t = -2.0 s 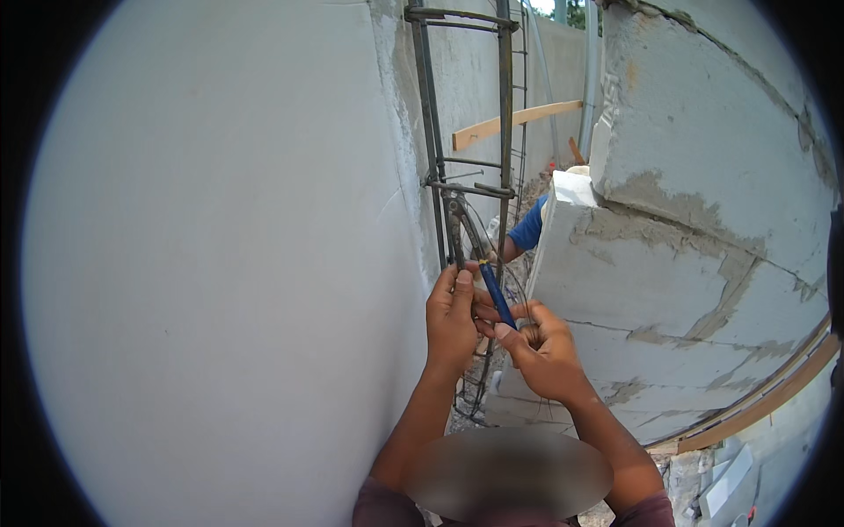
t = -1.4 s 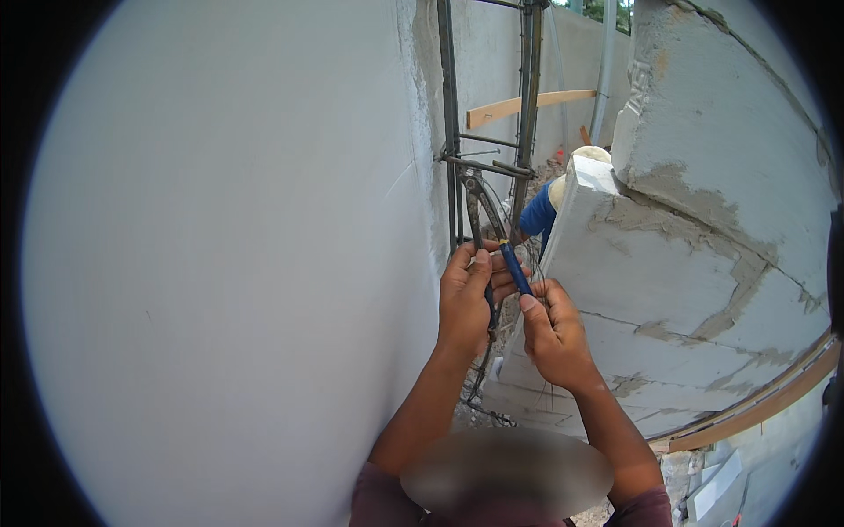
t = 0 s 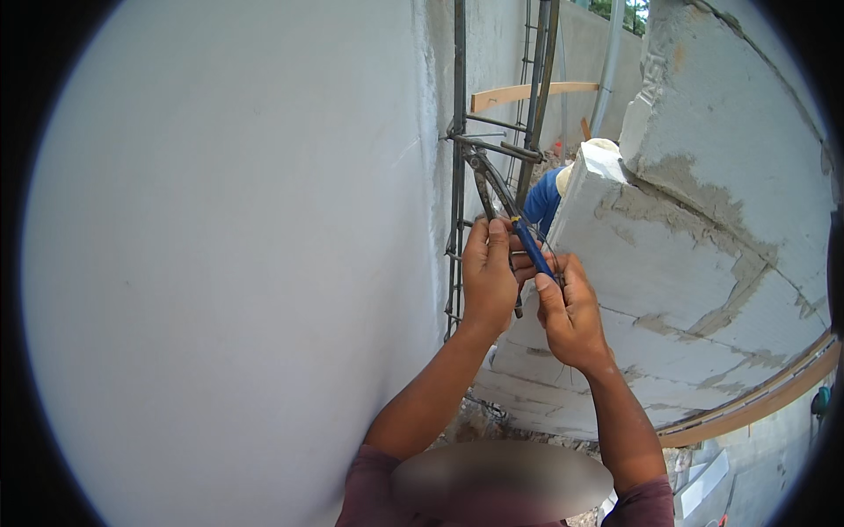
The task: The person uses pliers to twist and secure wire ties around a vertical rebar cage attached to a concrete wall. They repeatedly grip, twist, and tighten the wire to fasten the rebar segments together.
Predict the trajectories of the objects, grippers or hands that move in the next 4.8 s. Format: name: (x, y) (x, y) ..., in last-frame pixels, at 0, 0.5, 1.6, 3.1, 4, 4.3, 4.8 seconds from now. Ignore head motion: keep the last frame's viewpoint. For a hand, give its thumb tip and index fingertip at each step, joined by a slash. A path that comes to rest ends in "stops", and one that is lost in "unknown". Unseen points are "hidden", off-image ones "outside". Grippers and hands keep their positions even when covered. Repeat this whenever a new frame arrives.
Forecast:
blue-handled pliers: (505, 221) (513, 221) (496, 226) (487, 232) (497, 261) (503, 237) (506, 215)
thin tie wire: (545, 246) hidden hidden hidden (498, 196) hidden hidden
left hand: (491, 221)/(517, 228) (554, 215)/(533, 220) (519, 221)/(511, 248) (498, 223)/(510, 222) (492, 263)/(506, 278) (489, 243)/(502, 254) (499, 217)/(515, 228)
right hand: (544, 278)/(541, 272) (543, 283)/(554, 258) (486, 314)/(514, 309) (494, 320)/(507, 307) (523, 310)/(535, 280) (554, 281)/(563, 228) (558, 252)/(567, 243)

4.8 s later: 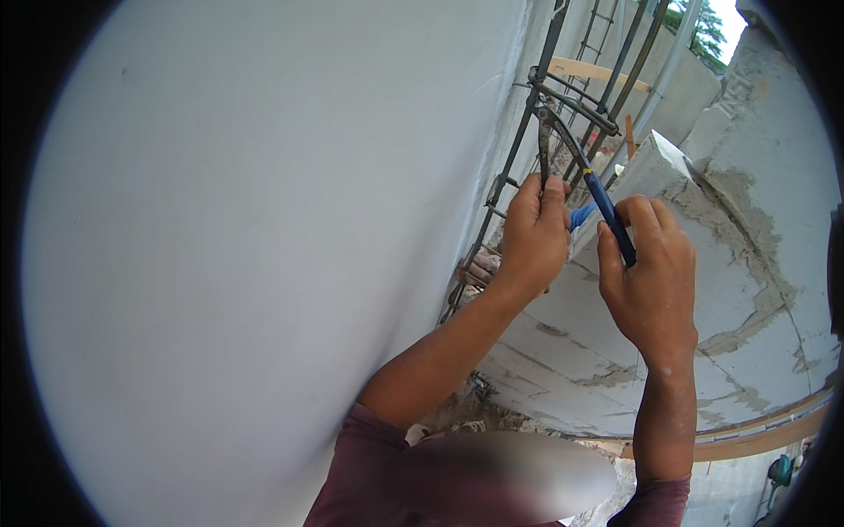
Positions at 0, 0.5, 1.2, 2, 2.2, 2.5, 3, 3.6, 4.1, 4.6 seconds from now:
blue-handled pliers: (566, 178) (572, 180) (568, 177) (566, 183) (560, 187) (561, 189) (566, 192) (566, 186) (554, 191) (549, 189)
thin tie wire: hidden hidden (580, 283) (609, 213) (607, 220) (614, 246) (612, 286) (598, 275) (558, 279) hidden
left hand: (555, 180)/(566, 195) (559, 174)/(583, 188) (562, 172)/(585, 193) (586, 180)/(576, 212) (581, 179)/(574, 212) (595, 189)/(572, 227) (589, 191)/(586, 206) (592, 181)/(579, 203) (582, 199)/(569, 203) (566, 181)/(575, 203)
right hand: (614, 228)/(626, 221) (608, 224)/(617, 226) (610, 206)/(579, 215) (563, 272)/(554, 255) (539, 275)/(554, 262) (537, 273)/(577, 256) (565, 290)/(560, 256) (564, 282)/(559, 285) (560, 298)/(550, 300) (535, 285)/(560, 296)

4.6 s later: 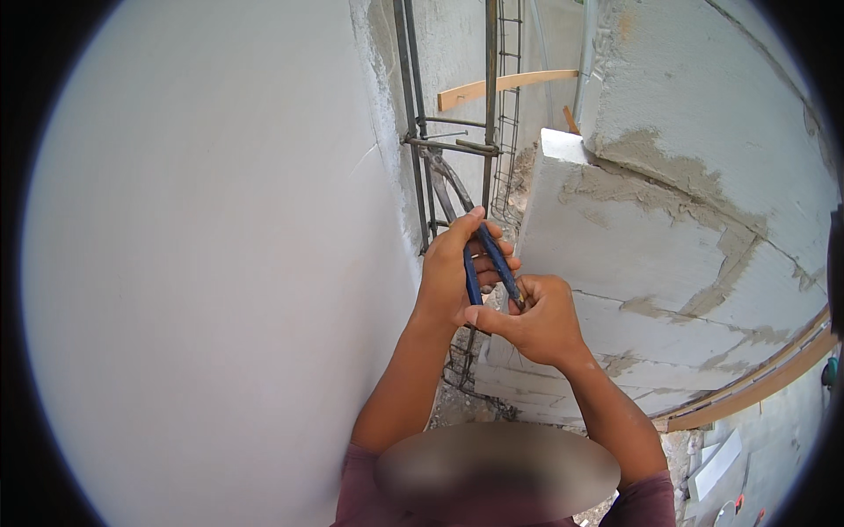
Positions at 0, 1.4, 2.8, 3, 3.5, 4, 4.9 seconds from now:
thin tie wire: hidden (517, 306) hidden hidden (500, 290) (503, 291) hidden
left hand: (477, 210)/(497, 225) (461, 229)/(486, 216) (471, 207)/(482, 233) (480, 207)/(497, 229) (469, 214)/(501, 235) (470, 212)/(498, 226) (452, 209)/(487, 211)
right hand: (478, 314)/(510, 315) (477, 327)/(494, 319) (488, 319)/(518, 314) (497, 320)/(514, 317) (469, 331)/(484, 320) (499, 316)/(499, 330) (508, 260)/(493, 294)

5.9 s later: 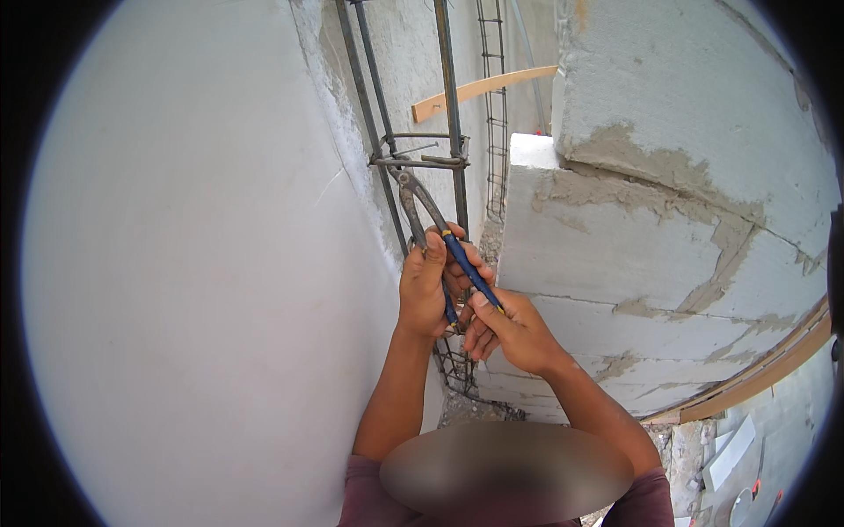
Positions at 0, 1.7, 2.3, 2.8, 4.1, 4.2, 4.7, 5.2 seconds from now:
blue-handled pliers: (437, 240) (442, 237) (451, 237) (458, 233) (453, 242) (448, 240) (438, 240) (447, 243)
thin tie wire: hidden hidden (521, 352) (478, 352) (494, 333) (501, 355) hidden hidden
left hand: (424, 235)/(459, 233) (430, 231)/(457, 238) (469, 226)/(471, 242) (479, 232)/(482, 246) (469, 223)/(481, 235) (461, 226)/(476, 232) (436, 220)/(457, 234) (469, 225)/(462, 236)
right hand: (479, 293)/(469, 319) (470, 299)/(467, 314) (483, 292)/(479, 307) (472, 319)/(500, 301) (480, 321)/(499, 310) (481, 319)/(496, 319) (471, 330)/(498, 326) (451, 341)/(469, 338)

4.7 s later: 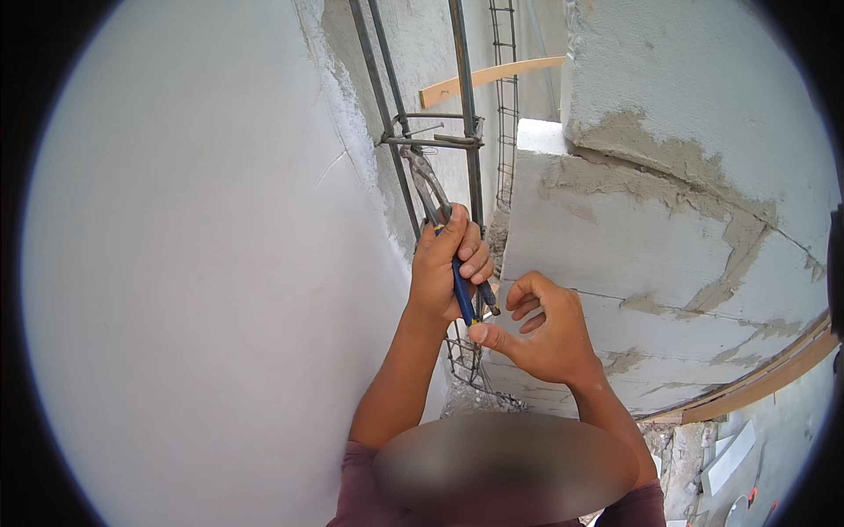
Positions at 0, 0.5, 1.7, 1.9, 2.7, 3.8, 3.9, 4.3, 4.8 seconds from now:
blue-handled pliers: (447, 227) (457, 230) (451, 229) (456, 225) (464, 233) (451, 256) (449, 256) (433, 315) (438, 323)
left hand: (446, 206)/(467, 221) (479, 212)/(472, 223) (482, 214)/(466, 229) (482, 223)/(466, 228) (475, 212)/(481, 231) (466, 288)/(465, 292) (464, 290)/(463, 298) (452, 302)/(452, 309) (458, 296)/(462, 285)
right hand: (477, 319)/(506, 316) (457, 330)/(476, 327) (466, 328)/(497, 322) (466, 319)/(484, 328) (474, 327)/(499, 311) (408, 255)/(460, 194) (398, 251)/(449, 189) (384, 275)/(431, 192) (375, 289)/(427, 211)

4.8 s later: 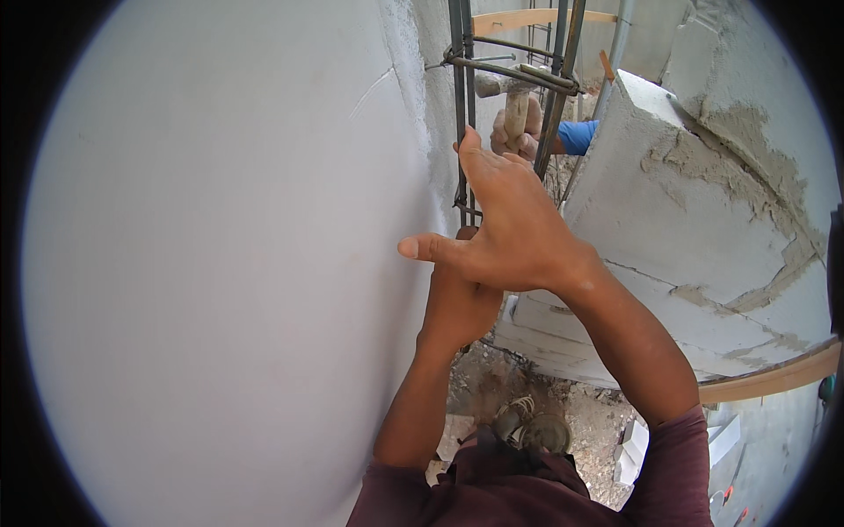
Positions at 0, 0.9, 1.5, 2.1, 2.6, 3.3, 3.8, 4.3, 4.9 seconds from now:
blue-handled pliers: (471, 287) (477, 300) (496, 287) (508, 237) (499, 245) (513, 264) (521, 321) (551, 380) (526, 191)
left hand: (499, 259)/(503, 247) (504, 293)/(487, 278) (514, 270)/(504, 247) (512, 254)/(500, 215) (516, 244)/(494, 215) (505, 246)/(495, 219) (493, 259)/(493, 222) (507, 245)/(496, 220) (506, 247)/(503, 219)
right hand: (409, 252)/(474, 156) (389, 254)/(453, 137) (388, 265)/(470, 145) (485, 272)/(530, 208) (462, 319)/(474, 288) (531, 304)/(532, 296) (546, 342)/(555, 350) (548, 401)/(536, 409) (534, 196)/(513, 216)

